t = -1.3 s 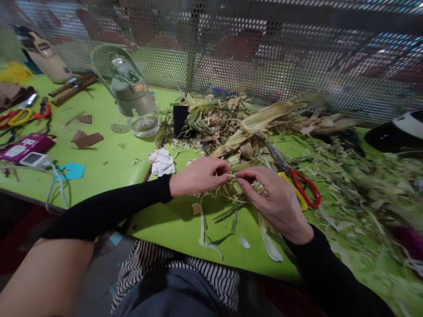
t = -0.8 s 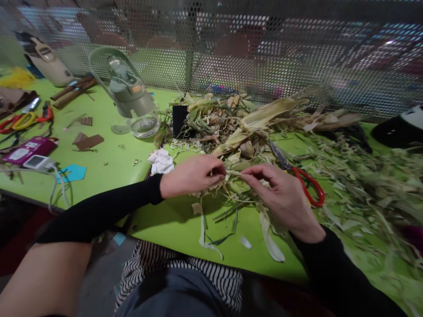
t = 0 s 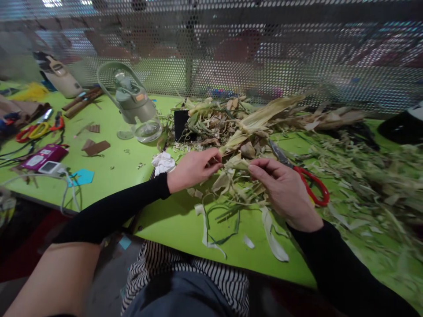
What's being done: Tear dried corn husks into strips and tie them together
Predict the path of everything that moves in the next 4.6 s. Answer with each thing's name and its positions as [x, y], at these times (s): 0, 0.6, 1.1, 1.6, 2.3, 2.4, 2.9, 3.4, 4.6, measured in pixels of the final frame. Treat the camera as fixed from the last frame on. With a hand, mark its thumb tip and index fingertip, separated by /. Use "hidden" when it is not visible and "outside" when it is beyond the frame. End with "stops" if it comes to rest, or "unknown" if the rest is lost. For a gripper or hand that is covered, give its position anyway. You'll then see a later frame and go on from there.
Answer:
small bundle of dried corn husk strips: [233, 164] [237, 175] [235, 174] [233, 176] [234, 176] [237, 178] [240, 178] [236, 177] [231, 185]
left hand: [221, 166]/[217, 166] [237, 178]/[232, 169] [245, 178]/[235, 170] [245, 180]/[234, 174] [239, 183]/[236, 171] [240, 183]/[238, 172] [239, 180]/[236, 175] [238, 177]/[234, 174] [230, 193]/[229, 189]
right hand: [246, 165]/[246, 167] [248, 168]/[244, 169] [238, 175]/[237, 176] [238, 177]/[237, 175] [239, 179]/[240, 181] [240, 178]/[240, 181] [242, 175]/[243, 181] [239, 177]/[240, 179] [231, 180]/[233, 180]

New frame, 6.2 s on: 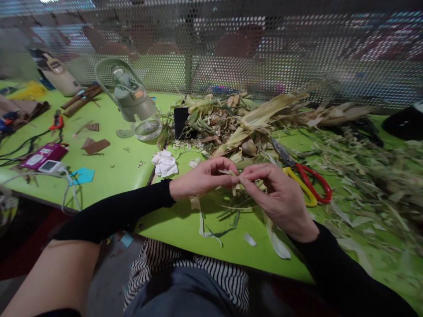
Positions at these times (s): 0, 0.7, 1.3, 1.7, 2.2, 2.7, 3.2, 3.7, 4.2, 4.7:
small bundle of dried corn husk strips: [237, 177] [237, 178] [230, 178] [230, 179] [231, 180] [229, 181] [217, 152] [202, 141] [206, 148] [210, 155]
left hand: [243, 181]/[237, 175] [237, 181]/[237, 163] [239, 181]/[228, 178] [233, 180]/[229, 179] [234, 184]/[230, 180] [233, 180]/[229, 179] [214, 150]/[210, 148] [198, 135]/[195, 134] [204, 144]/[199, 142] [210, 151]/[203, 148]
right hand: [241, 179]/[245, 180] [241, 177]/[239, 180] [236, 182]/[235, 185] [234, 182]/[235, 186] [234, 182]/[233, 185] [233, 179]/[231, 179] [270, 157]/[272, 157] [246, 196]/[246, 191] [271, 158]/[271, 161] [250, 179]/[255, 182]

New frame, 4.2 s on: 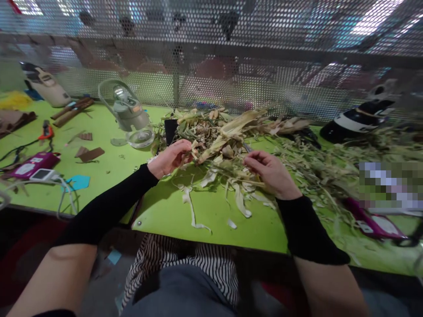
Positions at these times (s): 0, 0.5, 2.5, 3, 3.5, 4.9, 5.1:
small bundle of dried corn husk strips: [194, 152] [197, 157] [178, 120] [170, 135] [167, 137] [204, 156] [219, 159]
left hand: [192, 149]/[188, 148] [197, 154]/[192, 152] [177, 116]/[174, 115] [169, 134]/[165, 131] [173, 146]/[171, 145] [203, 159]/[200, 159] [220, 160]/[214, 160]
right hand: [242, 158]/[244, 161] [229, 175]/[233, 178] unknown

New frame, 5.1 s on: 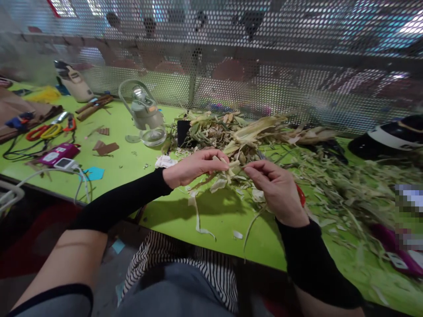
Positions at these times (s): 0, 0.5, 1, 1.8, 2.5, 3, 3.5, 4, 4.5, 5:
small bundle of dried corn husk strips: [231, 166] [236, 168] [237, 172] [226, 166] [226, 170] [222, 162] [221, 157] [224, 160] [222, 162] [225, 172]
left hand: [232, 167]/[226, 166] [234, 171]/[232, 170] [243, 174]/[236, 188] [227, 161]/[229, 167] [227, 168]/[227, 175] [222, 161]/[223, 166] [219, 155]/[220, 161] [222, 159]/[220, 166] [220, 159]/[221, 166] [218, 182]/[220, 188]
right hand: [243, 168]/[244, 171] [236, 170]/[235, 172] [238, 173]/[235, 171] [233, 177]/[226, 169] [237, 171]/[232, 170] [261, 161]/[253, 159] [238, 170]/[236, 164] [226, 169]/[226, 169] [232, 168]/[231, 176] [235, 172]/[231, 174]

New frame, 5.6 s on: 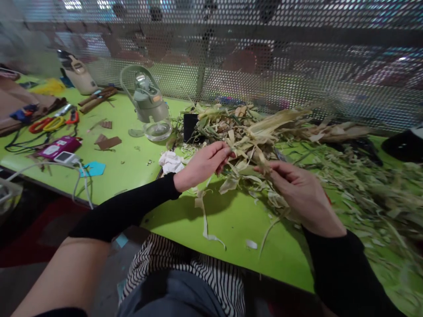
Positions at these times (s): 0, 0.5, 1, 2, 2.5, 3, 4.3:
small bundle of dried corn husk strips: [237, 151] [220, 150] [235, 164] [236, 165] [239, 158] [243, 161] [236, 158]
left hand: [229, 148]/[229, 159] [216, 137]/[215, 146] [232, 157]/[233, 163] [234, 162]/[238, 169] [235, 158]/[235, 166] [239, 159]/[238, 167] [229, 154]/[226, 164]
right hand: [255, 168]/[250, 172] [229, 185]/[226, 184] [241, 172]/[239, 169] [241, 175]/[241, 174] [240, 168]/[242, 160] [236, 172]/[234, 165] [231, 181]/[228, 183]

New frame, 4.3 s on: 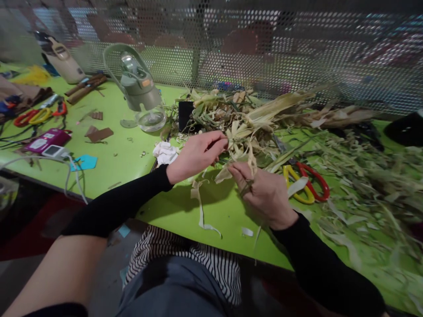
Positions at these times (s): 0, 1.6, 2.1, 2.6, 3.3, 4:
small bundle of dried corn husk strips: [233, 145] [224, 176] [238, 153] [240, 157] [235, 157] [234, 156]
left hand: [226, 142]/[223, 153] [214, 184]/[214, 192] [234, 155]/[229, 164] [234, 164]/[228, 168] [234, 155]/[230, 162] [231, 152]/[228, 160]
right hand: [227, 170]/[225, 172] [229, 175]/[226, 182] [232, 159]/[230, 158] [244, 153]/[244, 163] [233, 157]/[232, 172] [274, 137]/[237, 161]

